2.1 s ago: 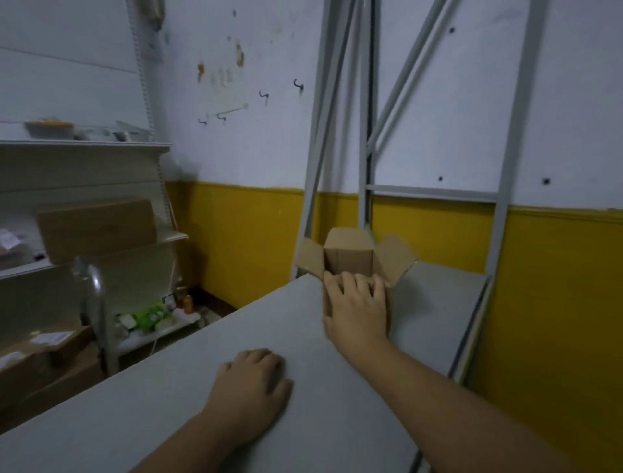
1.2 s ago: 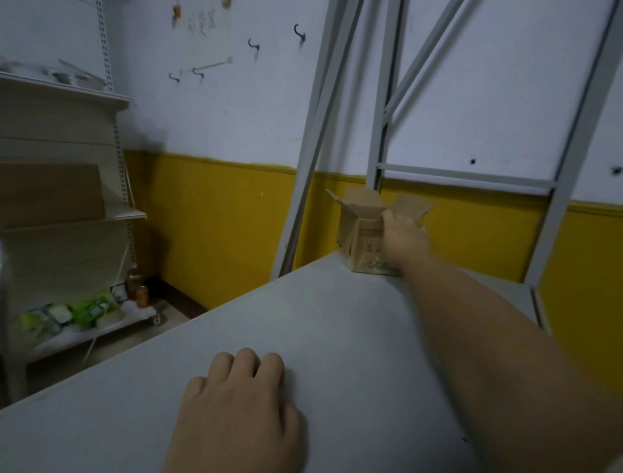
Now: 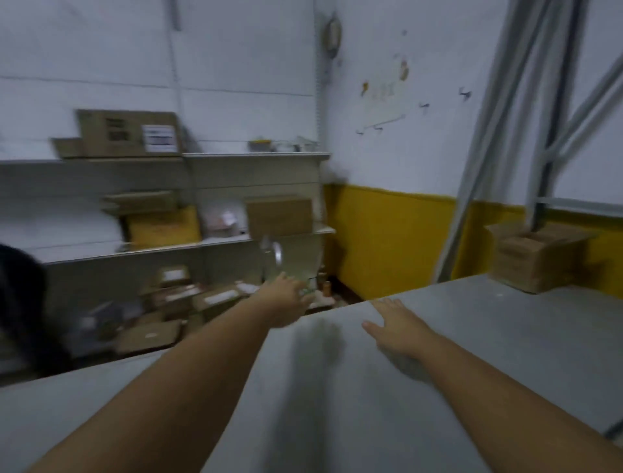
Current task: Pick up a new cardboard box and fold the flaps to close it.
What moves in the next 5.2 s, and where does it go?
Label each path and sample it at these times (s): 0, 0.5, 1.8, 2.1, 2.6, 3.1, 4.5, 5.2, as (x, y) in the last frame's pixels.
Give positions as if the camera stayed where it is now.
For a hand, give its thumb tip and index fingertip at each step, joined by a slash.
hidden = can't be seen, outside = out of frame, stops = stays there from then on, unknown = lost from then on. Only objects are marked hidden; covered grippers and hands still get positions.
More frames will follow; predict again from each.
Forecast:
larger stained cardboard box: hidden hidden hidden hidden outside (182, 335) (120, 364) (130, 358)
left hand: (314, 290)/(309, 282) outside unknown
right hand: (361, 319)/(370, 295) outside outside outside outside (220, 273)/(253, 243) (199, 309)/(225, 229) (181, 325)/(198, 307)

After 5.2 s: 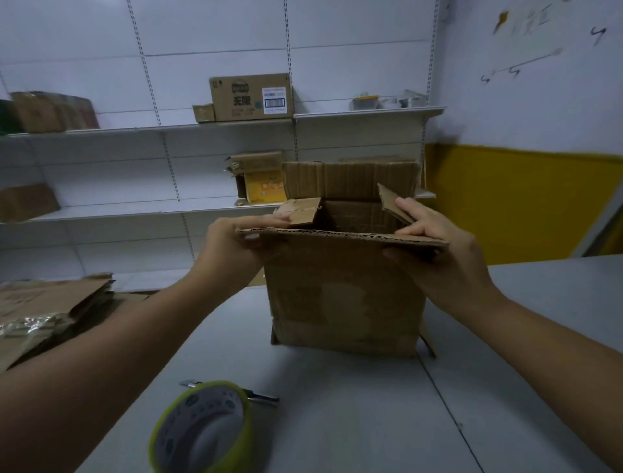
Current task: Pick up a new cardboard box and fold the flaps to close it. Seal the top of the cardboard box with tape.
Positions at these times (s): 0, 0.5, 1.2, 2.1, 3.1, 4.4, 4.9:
larger stained cardboard box: (348, 268) (345, 261) (362, 306) (367, 311) (362, 309) stops
yellow-green tape roll: (201, 431) (201, 431) (201, 431) (201, 431) (179, 442) outside (347, 182)
left hand: (280, 241)/(291, 219) (281, 252)/(287, 236) (297, 262)/(288, 241) (304, 269)/(312, 250) (94, 455)/(119, 443) (40, 446)/(75, 409) (249, 230)/(256, 224)
right hand: (381, 250)/(388, 238) (375, 255)/(382, 251) (405, 252)/(411, 238) (413, 264)/(394, 247) (208, 385)/(208, 377) (55, 248)/outside (376, 167)/(343, 143)

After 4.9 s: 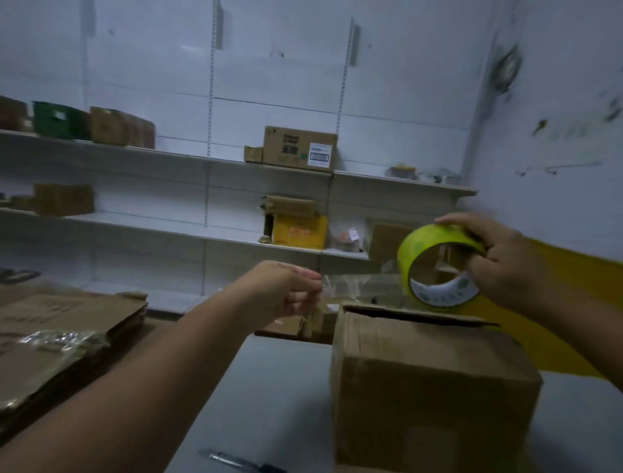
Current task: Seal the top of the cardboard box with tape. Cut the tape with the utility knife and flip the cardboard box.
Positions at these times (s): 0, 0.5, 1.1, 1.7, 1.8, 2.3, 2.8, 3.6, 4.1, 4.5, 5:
larger stained cardboard box: (433, 390) (433, 390) (433, 390) (426, 409) (425, 409) (420, 401) (420, 406) (439, 406) (400, 402) (417, 431) (440, 413)
yellow-green tape roll: (441, 266) (437, 310) (438, 314) (439, 312) (437, 312) (547, 321) (556, 422) (612, 455) stops
slim utility knife: (243, 463) (243, 463) (243, 463) hidden hidden hidden hidden (272, 469) outside (501, 332) (542, 379)
left hand: (318, 289)/(324, 284) (333, 349)/(343, 350) (337, 359)/(329, 354) (384, 298)/(379, 300) (387, 300)/(384, 307) (394, 305)/(390, 313) (412, 325)/(389, 310) (422, 333)/(390, 323) (410, 323)/(390, 318) (484, 367)/(455, 340) (448, 455)/(433, 413)
right hand: (466, 255)/(433, 225) (453, 295)/(427, 267) (445, 298)/(430, 268) (435, 308)/(439, 275) (431, 324)/(431, 291) (546, 303)/(535, 295) (552, 409)/(531, 384) (284, 462)/(286, 466) outside (477, 335)/(470, 351) (492, 362)/(497, 368)

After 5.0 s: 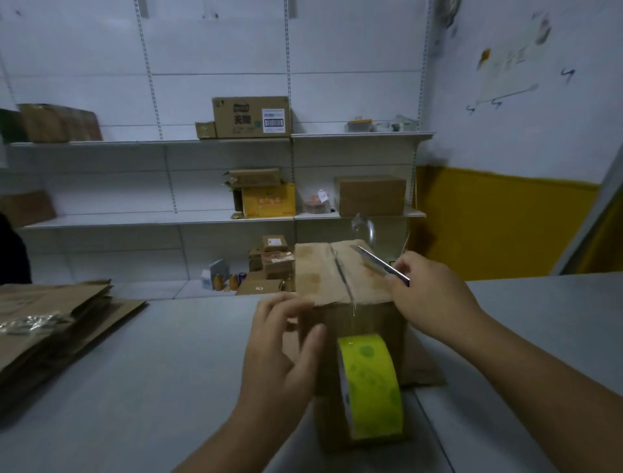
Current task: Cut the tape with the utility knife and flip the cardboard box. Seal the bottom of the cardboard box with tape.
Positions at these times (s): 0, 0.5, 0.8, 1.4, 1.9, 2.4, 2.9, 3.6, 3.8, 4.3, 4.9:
yellow-green tape roll: (370, 386) (383, 387) (377, 390) (380, 411) (397, 427) (401, 435) (481, 315) (439, 305) (447, 297) stops
slim utility knife: (386, 265) (344, 260) (354, 268) (477, 346) (553, 401) (553, 401) (553, 401) (553, 401) (553, 401) (509, 389) (484, 383)
left hand: (331, 336)/(321, 310) (414, 435)/(377, 343) (411, 435)/(371, 340) (413, 459)/(379, 356) (396, 392)/(380, 356) (398, 360)/(398, 360) (341, 256)/(345, 249) (293, 290)/(298, 290) (297, 289)/(304, 290) (275, 292)/(262, 277) (313, 276)/(302, 251)
right hand: (385, 270)/(390, 274) (352, 266)/(353, 260) (380, 278)/(361, 269) (494, 349)/(469, 335) (382, 358)/(381, 376) (394, 379)/(395, 362) (458, 299)/(454, 311) (390, 279)/(389, 270) (328, 299)/(316, 252) (323, 287)/(327, 292) (332, 304)/(309, 270)

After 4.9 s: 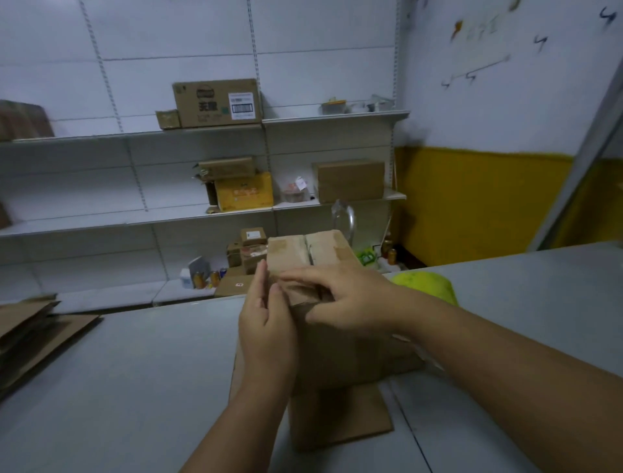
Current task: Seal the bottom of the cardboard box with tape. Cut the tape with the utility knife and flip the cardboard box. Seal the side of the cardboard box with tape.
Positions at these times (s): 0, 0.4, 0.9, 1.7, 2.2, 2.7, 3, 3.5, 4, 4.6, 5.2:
larger stained cardboard box: (326, 322) (324, 314) (287, 306) (268, 318) (251, 329) (273, 318) (277, 312) (240, 334) (276, 327) (255, 344) (255, 344)
yellow-green tape roll: (425, 290) (425, 290) (425, 290) (239, 394) (230, 421) (219, 435) (226, 438) (249, 452) (214, 422) outside outside
slim utility knife: (471, 388) (460, 379) (408, 258) (199, 266) (204, 264) (291, 337) (316, 223) (310, 210) (367, 228) (408, 342) (427, 355)
left hand: (276, 279)/(263, 251) (271, 278)/(266, 267) (205, 259)/(223, 249) (274, 442)/(209, 349) (262, 455)/(213, 375) (252, 461)/(209, 386) (248, 469)/(218, 381) outside/(256, 415) (231, 461)/(217, 349) outside/(301, 436) outside/(310, 367)
right hand: (296, 312)/(271, 272) (465, 370)/(466, 363) (430, 262)/(422, 296) (246, 260)/(252, 275) (236, 264)/(230, 271) (310, 338)/(321, 333) (307, 240)/(320, 246) (307, 232)/(323, 237) (341, 255)/(361, 264) (413, 347)/(415, 322) (321, 403)/(321, 412)

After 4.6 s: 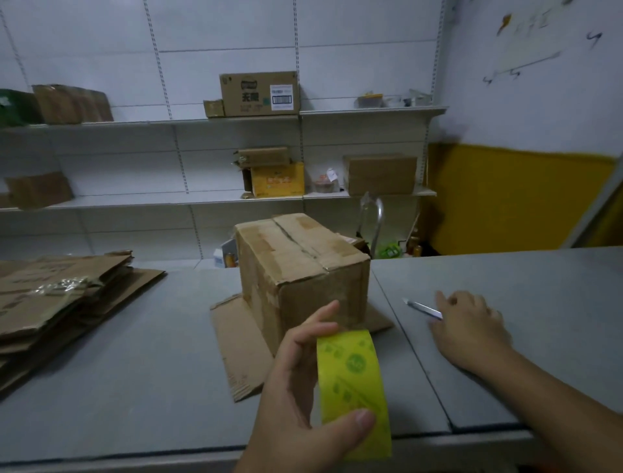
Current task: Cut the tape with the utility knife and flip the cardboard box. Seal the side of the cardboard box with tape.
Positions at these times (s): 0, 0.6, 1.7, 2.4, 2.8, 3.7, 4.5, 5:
larger stained cardboard box: (302, 283) (302, 283) (302, 283) (302, 283) (289, 290) (298, 280) (307, 278) (289, 269)
yellow-green tape roll: (352, 393) (368, 386) (420, 261) (370, 261) (381, 261) (381, 261) (381, 261) (277, 318)
slim utility knife: (426, 310) (443, 315) (443, 315) (443, 315) (443, 315) (443, 315) (419, 231) (264, 217)
left hand: (385, 422)/(347, 327) (391, 389)/(351, 296) (295, 265)/(294, 260) (264, 285)/(264, 281) (258, 279)/(262, 274) (269, 256)/(244, 235) (240, 225)/(248, 223) (304, 358)/(249, 281)
right hand: (431, 313)/(435, 295) (356, 328)/(355, 333) (387, 259)/(407, 255) (335, 267)/(322, 227) (271, 281)/(267, 256) (365, 219)/(360, 206) (431, 250)/(431, 270) (271, 231)/(283, 240)

